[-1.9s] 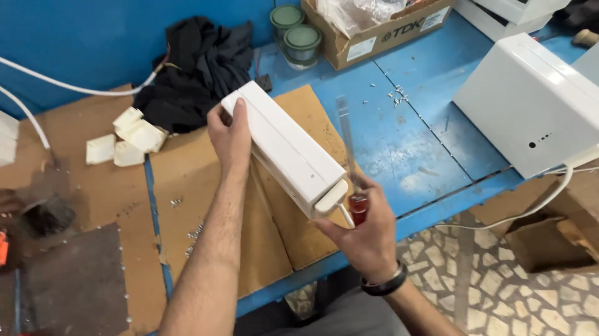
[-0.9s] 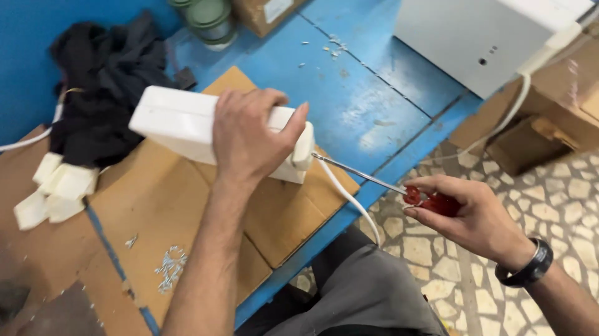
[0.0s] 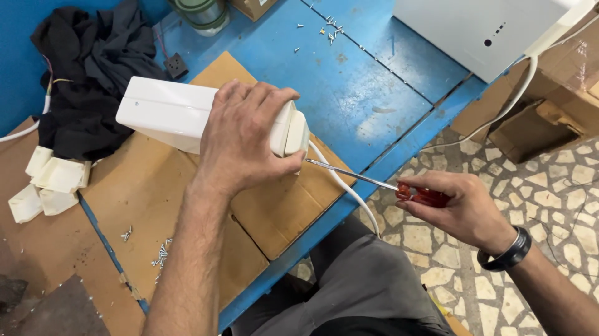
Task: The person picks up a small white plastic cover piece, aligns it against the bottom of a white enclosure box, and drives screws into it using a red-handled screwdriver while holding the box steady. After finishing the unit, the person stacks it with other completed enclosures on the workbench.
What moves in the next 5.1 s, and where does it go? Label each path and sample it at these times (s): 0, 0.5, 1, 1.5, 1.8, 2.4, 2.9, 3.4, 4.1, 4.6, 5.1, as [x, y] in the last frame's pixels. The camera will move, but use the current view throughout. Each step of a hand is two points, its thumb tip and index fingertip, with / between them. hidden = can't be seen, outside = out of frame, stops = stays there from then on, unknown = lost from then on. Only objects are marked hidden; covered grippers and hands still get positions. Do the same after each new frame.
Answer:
white enclosure box with power cord: [208, 119] [205, 118] [192, 120] [189, 123] [186, 127] [189, 130] [187, 129] [187, 128] [182, 125] stops
red-handled screwdriver: [386, 187] [384, 177] [378, 183] [381, 189] [368, 186] [371, 185] [369, 171] [375, 169] [378, 177] [364, 176] [383, 176]
left hand: [296, 153]/[292, 97] [302, 156]/[292, 100] [297, 150]/[280, 103] [296, 156]/[276, 103] [299, 144]/[275, 108] [283, 126]/[269, 113] [279, 119]/[267, 114] [267, 113]/[262, 117] [261, 111]/[258, 116] stops
right hand: [407, 206]/[400, 182] [400, 190]/[398, 175] [398, 188]/[398, 189] [394, 181]/[395, 195] [383, 194]/[382, 182] [383, 199]/[382, 180] [387, 184]/[381, 165] [386, 181]/[386, 165] [389, 178]/[390, 176] [374, 187]/[375, 172] [395, 176]/[395, 176]

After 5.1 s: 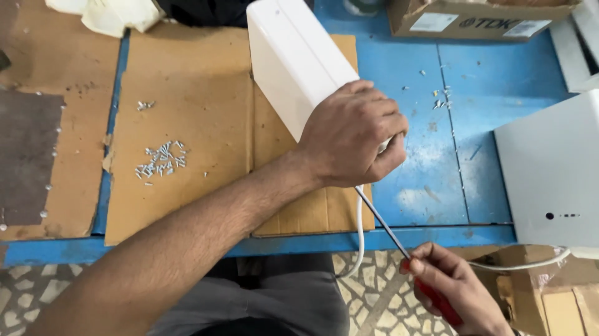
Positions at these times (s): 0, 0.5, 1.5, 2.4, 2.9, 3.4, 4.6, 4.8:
white enclosure box with power cord: [316, 89] [326, 91] stops
red-handled screwdriver: [404, 255] [400, 243] [398, 252] [398, 249] [399, 256] [399, 256] [397, 251] [395, 252]
left hand: [393, 139]/[383, 141] [311, 4]/outside [308, 6]/outside [304, 8]/outside [305, 9]/outside stops
right hand: [416, 264]/[413, 263] [405, 265]/[417, 244] [415, 262]/[413, 257] [407, 269]/[406, 261] [417, 265]/[403, 266] [418, 265]/[409, 269] [404, 273]/[406, 261] [404, 265]/[403, 256]

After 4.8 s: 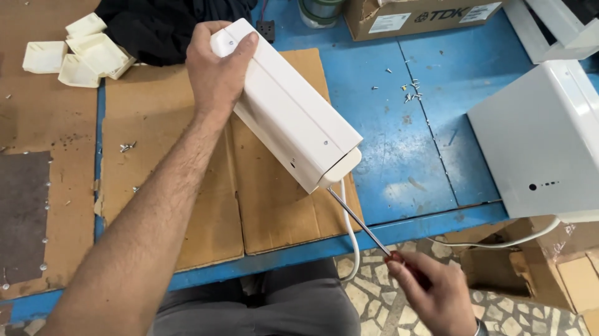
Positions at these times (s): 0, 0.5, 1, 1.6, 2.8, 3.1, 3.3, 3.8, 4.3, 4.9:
red-handled screwdriver: [386, 251] [382, 255] [385, 254] [429, 234] [426, 230] [426, 233] [429, 236] [425, 234] [429, 228] [431, 228]
right hand: [395, 263]/[395, 253] [404, 259]/[399, 261] [402, 257]/[393, 264] [438, 256]/[445, 236] [436, 258]/[446, 234] [444, 251]/[440, 234] [444, 246]/[438, 237] [441, 242]/[433, 239] [437, 251]/[445, 228] [437, 254]/[445, 232]

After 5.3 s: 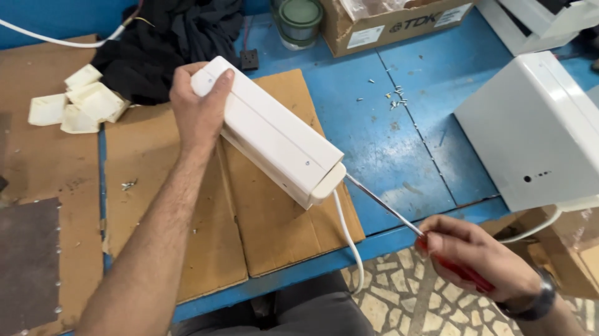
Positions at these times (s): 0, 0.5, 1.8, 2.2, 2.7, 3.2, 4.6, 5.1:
right hand: [433, 240]/[423, 245] [439, 242]/[431, 244] [429, 238]/[431, 230] [429, 247]/[426, 237] [429, 241]/[425, 238] [436, 237]/[425, 238] [430, 237]/[429, 230] [423, 248]/[427, 231]

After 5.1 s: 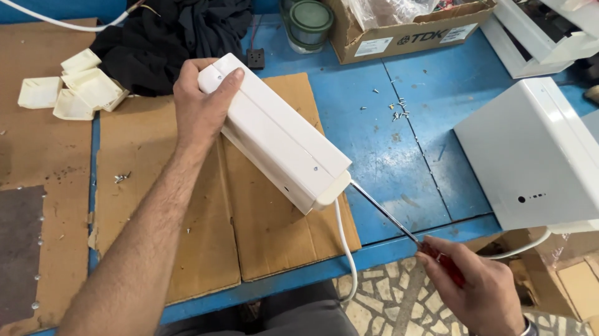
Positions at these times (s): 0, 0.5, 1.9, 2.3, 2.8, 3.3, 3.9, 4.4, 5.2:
red-handled screwdriver: [415, 240] [420, 237] [422, 236] [419, 241] [419, 237] [393, 263] [382, 261] [389, 261] [299, 259]
left hand: [240, 75]/[220, 68] [239, 73]/[221, 66] [239, 75]/[221, 68] [238, 75]/[221, 68] [236, 71]/[221, 66] [240, 72]/[223, 66] [240, 70]/[224, 65] [239, 72]/[222, 67] [287, 289]/[288, 269]
right hand: [427, 260]/[431, 243] [429, 259]/[433, 240] [440, 242]/[432, 240] [421, 241]/[414, 242] [437, 258]/[423, 244] [408, 294]/[409, 269] [392, 290]/[398, 264] [401, 284]/[401, 261] unknown

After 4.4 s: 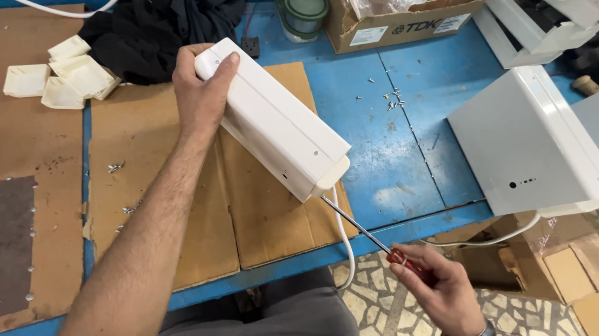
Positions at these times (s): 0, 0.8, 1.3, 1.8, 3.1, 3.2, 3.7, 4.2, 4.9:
white enclosure box with power cord: [273, 123] [273, 128] [286, 132] [297, 107] [268, 128] [275, 125] [380, 204] [447, 189] [479, 142]
red-handled screwdriver: [385, 248] [296, 248] [66, 244] [78, 213] [67, 242] [67, 242] [67, 242] hidden hidden
left hand: [234, 57]/[216, 53] [286, 275]/[287, 256] [76, 244]/[55, 236] [53, 239]/[26, 223] [263, 207]/[259, 189] [270, 186]/[276, 175] [343, 201]/[345, 181] [473, 178]/[429, 153] [532, 158]/[468, 116]

